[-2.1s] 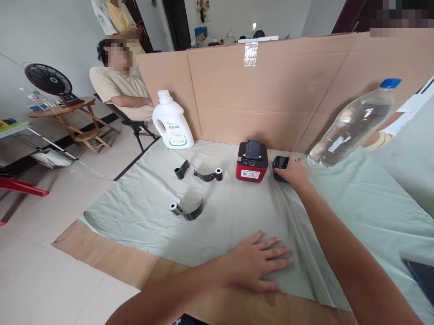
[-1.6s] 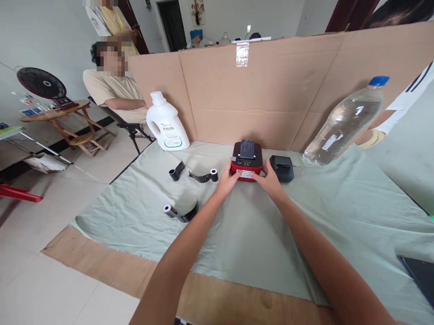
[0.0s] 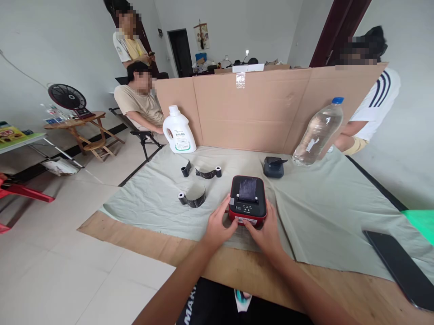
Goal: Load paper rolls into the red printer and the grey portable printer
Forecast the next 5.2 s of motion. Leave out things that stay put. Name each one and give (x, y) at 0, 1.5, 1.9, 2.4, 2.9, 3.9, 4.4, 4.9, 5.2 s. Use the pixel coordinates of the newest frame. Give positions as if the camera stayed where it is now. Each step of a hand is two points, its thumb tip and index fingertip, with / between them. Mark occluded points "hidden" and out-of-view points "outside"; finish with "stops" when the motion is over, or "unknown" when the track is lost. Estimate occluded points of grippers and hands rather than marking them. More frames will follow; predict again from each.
red and black printer: (247, 200) (248, 201) (247, 201) (247, 200) (246, 197) (244, 206) (241, 191) (242, 189) (239, 202)
black paper roll with smooth tail: (248, 189) (248, 190) (248, 192) (247, 193) (248, 202) (221, 178) (180, 168) (188, 186) (188, 186)
left hand: (235, 219)/(231, 197) (229, 203)/(237, 205) (228, 203)/(236, 203) (230, 204)/(242, 193) (232, 207)/(243, 210) (223, 191)/(224, 192) (227, 190)/(228, 191) stops

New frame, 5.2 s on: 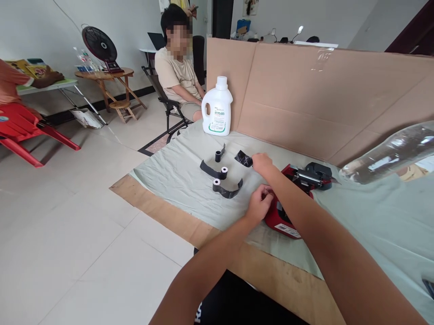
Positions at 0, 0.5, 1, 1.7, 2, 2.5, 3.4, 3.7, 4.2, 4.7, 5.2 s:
red and black printer: (288, 209) (300, 208) (300, 208) (300, 208) (300, 208) (300, 208) (305, 208) (306, 209) (307, 210) (302, 209) (300, 210)
black paper roll with scuffed tail: (250, 162) (252, 165) (278, 190) (305, 209) (295, 208) (296, 201) (305, 217) (309, 219) (312, 222) (302, 222) (298, 222)
left hand: (272, 194)/(274, 193) (265, 190)/(266, 187) (278, 191)/(274, 184) (293, 207)/(298, 201) (286, 204)/(286, 200) (300, 220)/(290, 193) (300, 230)/(304, 228) (300, 229)/(308, 218) (296, 231)/(304, 229) (281, 197)/(279, 189) (279, 200)/(278, 191)
right hand: (249, 167)/(249, 163) (255, 160)/(253, 164) (290, 185)/(285, 188) (332, 210)/(320, 209) (309, 211)/(296, 197) (298, 198)/(294, 182) (326, 187)/(321, 189) (327, 184)/(321, 181) (323, 202)/(322, 203) (315, 213)/(316, 196) (320, 216)/(313, 203)

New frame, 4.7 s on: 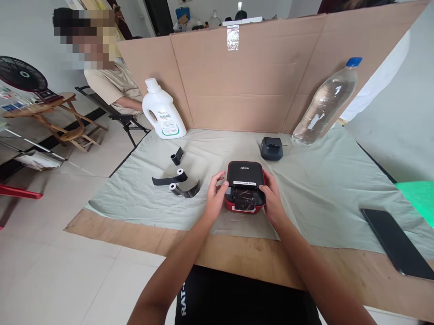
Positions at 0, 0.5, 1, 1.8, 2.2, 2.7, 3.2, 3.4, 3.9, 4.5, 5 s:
red and black printer: (245, 187) (245, 188) (242, 156) (240, 142) stops
grey portable printer: (271, 148) (271, 148) (271, 148) (271, 148) (272, 146) (252, 186) (255, 195) stops
black paper roll with scuffed tail: (245, 199) (244, 200) (239, 162) (239, 142) stops
black paper roll with short tail: hidden hidden hidden hidden hidden (255, 183) (261, 200) (262, 200) (262, 200) (261, 204) (258, 203)
left hand: (225, 182)/(226, 174) (228, 185)/(229, 176) (230, 164)/(231, 151) (230, 147)/(226, 143) (232, 171)/(225, 160) (240, 185)/(244, 176) (237, 202)/(246, 188) (236, 203)/(245, 187) (236, 203)/(244, 188) (233, 202)/(246, 188) (238, 192)/(245, 176)
right hand: (260, 185)/(261, 170) (263, 187)/(261, 176) (249, 178)/(256, 156) (252, 152)/(257, 145) (262, 153)/(282, 146) (244, 192)/(266, 182) (243, 202)/(268, 191) stops

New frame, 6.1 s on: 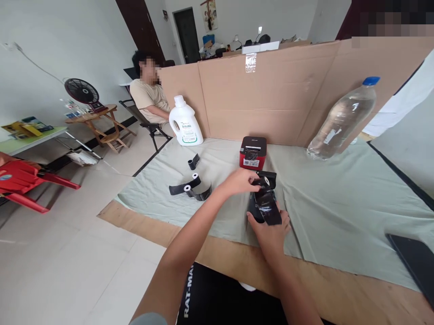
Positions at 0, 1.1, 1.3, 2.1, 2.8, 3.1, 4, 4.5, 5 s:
black paper roll with smooth tail: (195, 180) (194, 182) (192, 173) (262, 191) (261, 193) (260, 193) (264, 213) (263, 196) (263, 194)
black paper roll with short tail: (262, 184) (203, 170) stops
left hand: (257, 187)/(253, 185) (202, 176)/(196, 176) (195, 173)/(193, 170) (259, 211)/(251, 187) (254, 218)/(267, 218) (253, 218)/(266, 217) (256, 230)/(265, 227) (254, 228)/(264, 226) (252, 229)/(265, 227)
right hand: (251, 211)/(276, 202) (250, 210)/(276, 201) (250, 210)/(276, 201) (267, 191)/(262, 190) (268, 190)/(264, 188) (268, 193)/(267, 192) (267, 199)/(268, 192) (270, 180)/(270, 176) (270, 187)/(266, 189)

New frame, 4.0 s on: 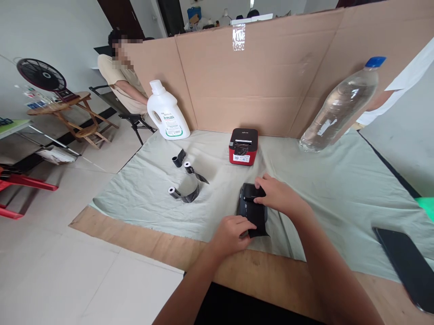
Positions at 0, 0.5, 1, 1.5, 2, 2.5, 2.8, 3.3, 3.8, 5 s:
grey portable printer: (252, 204) (253, 201) (252, 200) (252, 199) (253, 199) (252, 204) (252, 205) (251, 205) (253, 203) (263, 180)
black paper roll with smooth tail: (255, 213) (253, 195) (253, 193) (251, 192) (252, 194) (253, 215) (254, 215) (256, 217) (253, 217) (269, 206)
left hand: (246, 233)/(255, 230) (244, 231)/(254, 228) (242, 232)/(255, 229) (241, 228)/(254, 223) (245, 230)/(253, 227) (246, 234)/(252, 231) (248, 235)/(252, 231) (246, 236)/(256, 228) (244, 194)/(242, 187) (250, 225)/(246, 204)
right hand: (257, 198)/(259, 191) (261, 178)/(261, 174) (261, 186)/(256, 188) (257, 192)/(256, 190) (259, 176)/(259, 172) (258, 196)/(257, 191) (252, 193)/(253, 185) (251, 194)/(252, 183) (260, 195)/(261, 180) (254, 181)/(272, 165)

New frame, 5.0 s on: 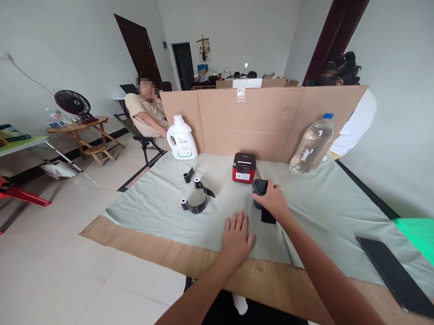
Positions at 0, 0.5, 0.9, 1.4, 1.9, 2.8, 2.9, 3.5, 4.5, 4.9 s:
red and black printer: (243, 168) (243, 168) (244, 167) (248, 182) (247, 206) (248, 207) (248, 206) (248, 206) (248, 201) (247, 198)
grey portable printer: (261, 193) (270, 178) stops
black paper roll with smooth tail: (268, 215) (273, 189) (275, 184) (275, 184) (275, 184) (275, 184) (275, 184) (275, 184) hidden hidden
black paper roll with scuffed tail: (243, 169) (243, 169) (243, 171) (248, 188) (244, 216) (245, 216) (246, 217) (245, 218) (246, 210) (244, 194)
left hand: (252, 234)/(247, 216) (263, 254)/(269, 237) (240, 165)/(235, 160) (248, 203)/(234, 175) (243, 230)/(231, 200) (234, 217)/(233, 202) (233, 217)/(234, 204) (226, 212)/(234, 208) (228, 200)/(238, 201) (229, 202)/(239, 199)
right hand: (254, 194)/(267, 182) (264, 174)/(277, 166) unknown

